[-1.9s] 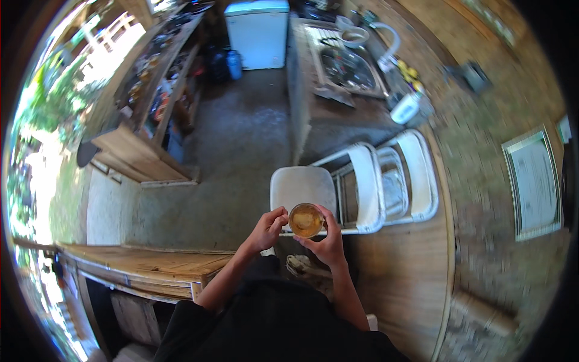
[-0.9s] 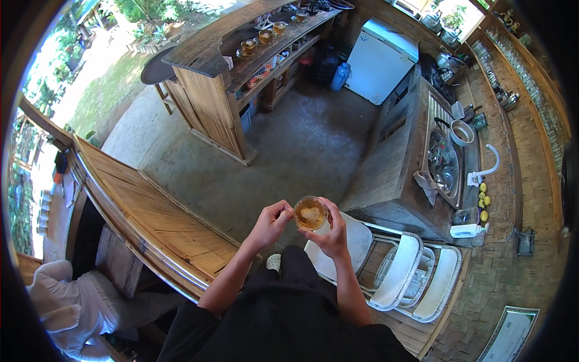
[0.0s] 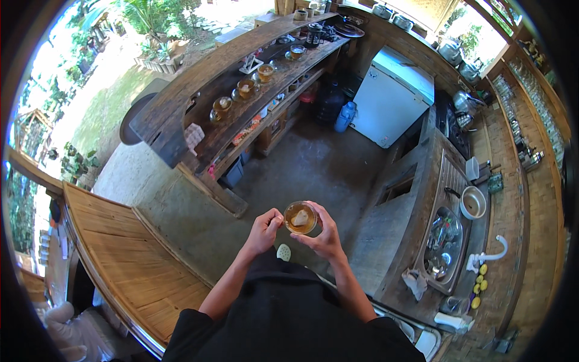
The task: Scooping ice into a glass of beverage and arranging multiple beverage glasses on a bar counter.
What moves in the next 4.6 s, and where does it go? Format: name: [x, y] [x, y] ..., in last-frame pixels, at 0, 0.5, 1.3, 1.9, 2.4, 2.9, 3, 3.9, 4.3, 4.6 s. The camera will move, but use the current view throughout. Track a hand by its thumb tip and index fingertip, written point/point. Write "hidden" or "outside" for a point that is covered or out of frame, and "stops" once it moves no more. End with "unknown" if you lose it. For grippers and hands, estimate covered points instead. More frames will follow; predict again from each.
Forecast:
glass cup of tea with ice chunk: [300, 218] [315, 132] [297, 64] [282, 62] [278, 65] stops
glass cup of amber tea: [297, 51] [297, 51] [297, 51] [297, 51] [297, 51] [297, 51] [297, 51] [296, 51] [290, 40] [278, 67]
left hand: [280, 218]/[280, 225] [298, 133]/[299, 140] [290, 72]/[288, 72] [282, 74]/[281, 75] [280, 78]/[279, 79] [284, 71]/[280, 69] [292, 67]/[288, 65] [302, 55]/[289, 43] [301, 43]/[279, 34] [290, 65]/[265, 64]
right hand: [292, 236]/[307, 203] [311, 143]/[320, 119] [302, 70]/[295, 57] [292, 65]/[276, 58] [289, 68]/[273, 62] [300, 51]/[295, 45] [307, 54]/[303, 51] [305, 51]/[303, 50] [301, 39]/[298, 37] [286, 60]/[283, 59]

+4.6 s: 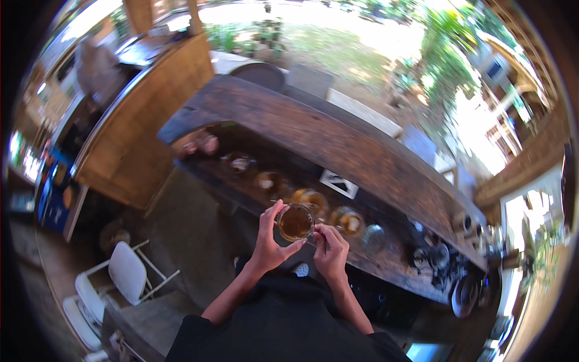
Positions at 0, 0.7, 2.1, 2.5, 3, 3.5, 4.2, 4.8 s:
glass cup of amber tea: [295, 223] [128, 231] [54, 208] [47, 212] [43, 212] stops
blue cooler lid with white underside: [45, 206] [45, 206] [45, 206] [45, 206] [45, 203] [34, 189] [37, 185] [37, 185]
metal ice scoop: hidden hidden hidden hidden hidden [54, 208] [54, 208] [70, 213]
left hand: [303, 241]/[281, 201] [138, 230]/[118, 227] [57, 204]/[51, 210] [49, 207]/[45, 215] [45, 207]/[42, 216] [44, 206]/[41, 216] stops
right hand: [318, 232]/[317, 227] [137, 221]/[135, 219] [55, 198]/[57, 199] [48, 201]/[51, 202] [51, 208]/[45, 202] [33, 184]/[32, 183] [34, 194]/[34, 192] [72, 204]/[74, 204]

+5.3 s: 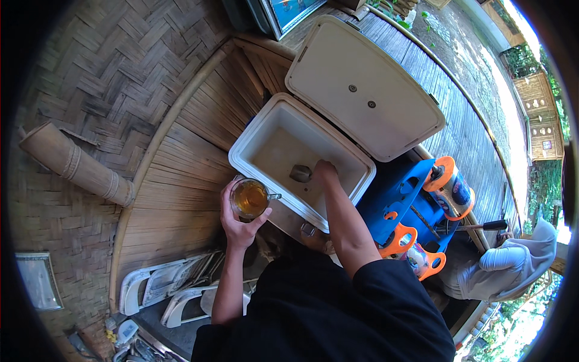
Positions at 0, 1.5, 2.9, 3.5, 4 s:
glass cup of amber tea: [250, 198] [245, 202] [245, 201] [246, 189] [248, 180]
metal ice scoop: [302, 174] [269, 160] [273, 162] [280, 142] [270, 181]
left hand: [267, 211]/[235, 181] [266, 212]/[232, 187] [264, 214]/[229, 186] [262, 201]/[232, 174] [267, 190]/[234, 163]
right hand: [314, 177]/[317, 173] [279, 170]/[281, 171] [291, 169]/[288, 167] [311, 154]/[306, 151] [324, 177]/[316, 170]

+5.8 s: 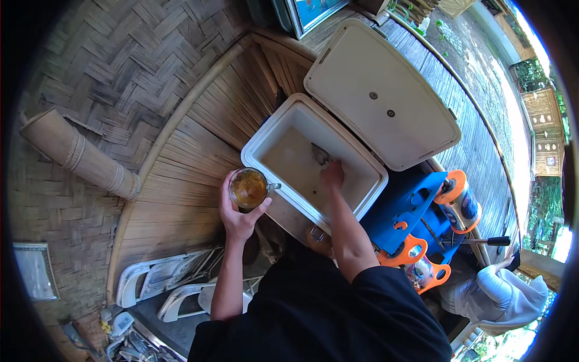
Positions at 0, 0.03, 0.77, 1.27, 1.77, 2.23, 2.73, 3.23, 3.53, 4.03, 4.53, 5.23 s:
metal ice scoop: [321, 155] [322, 155] [322, 161] [300, 167] [323, 186] [309, 177] [305, 173] [317, 175] [314, 161] [295, 143] [290, 141] [293, 136]
right hand: [325, 170]/[326, 163] [326, 170]/[327, 161] [332, 171]/[332, 169] [315, 171]/[312, 170] [335, 181]/[338, 180] [321, 188]/[322, 186] [315, 184]/[315, 190] [316, 196]/[317, 196] [319, 179]/[319, 178] [300, 158]/[301, 157] [299, 149]/[301, 149] [298, 141]/[303, 140]

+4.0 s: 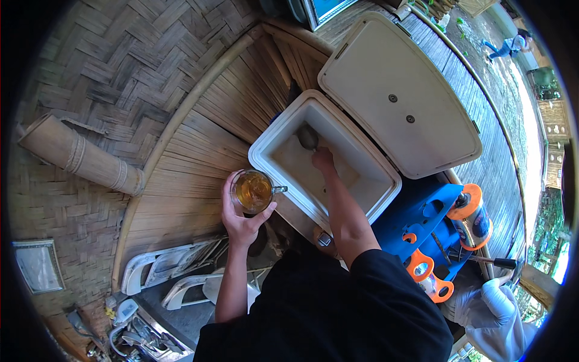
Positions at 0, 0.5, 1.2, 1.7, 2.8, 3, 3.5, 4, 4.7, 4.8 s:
glass cup of amber tea: [253, 192] [249, 197] [251, 195] hidden [284, 193] [300, 196] [325, 206] [320, 209] [301, 209] [294, 206]
metal ice scoop: [308, 138] [304, 135] [307, 131] [300, 133] [339, 154] [356, 177] [359, 218] [357, 229] [365, 200] [364, 179]
right hand: [313, 154]/[314, 153] [312, 144]/[315, 144] [312, 136]/[317, 135] [309, 140]/[313, 140] [359, 180]/[353, 178] [377, 208]/[369, 202] [382, 247]/[374, 237] [380, 252]/[378, 240] [380, 234]/[385, 221] [368, 218]/[374, 205]

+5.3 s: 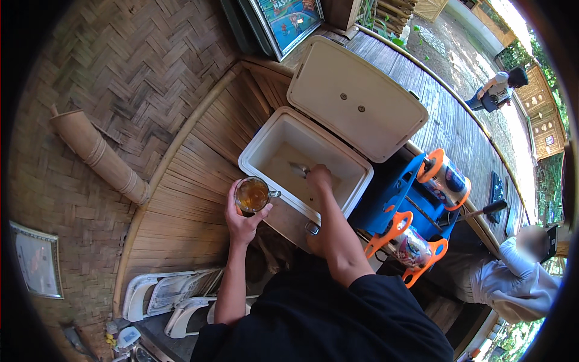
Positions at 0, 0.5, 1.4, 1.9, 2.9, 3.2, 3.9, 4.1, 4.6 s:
glass cup of amber tea: [252, 195] [240, 186] [247, 182] [245, 182] [246, 186] stops
metal ice scoop: [300, 170] [283, 180] [315, 181] [314, 166] [314, 187] [311, 186] [315, 193] [313, 194] [314, 201]
left hand: [270, 206]/[242, 180] [258, 196]/[227, 173] [264, 193]/[235, 168] [262, 193]/[234, 168] [263, 196]/[234, 172] stops
right hand: [308, 173]/[312, 173] [292, 185]/[293, 183] [327, 180]/[331, 177] [321, 172]/[322, 170] [328, 187]/[329, 186] [319, 176]/[320, 176] [317, 182]/[317, 181] [316, 184]/[315, 184] [311, 189]/[311, 189]

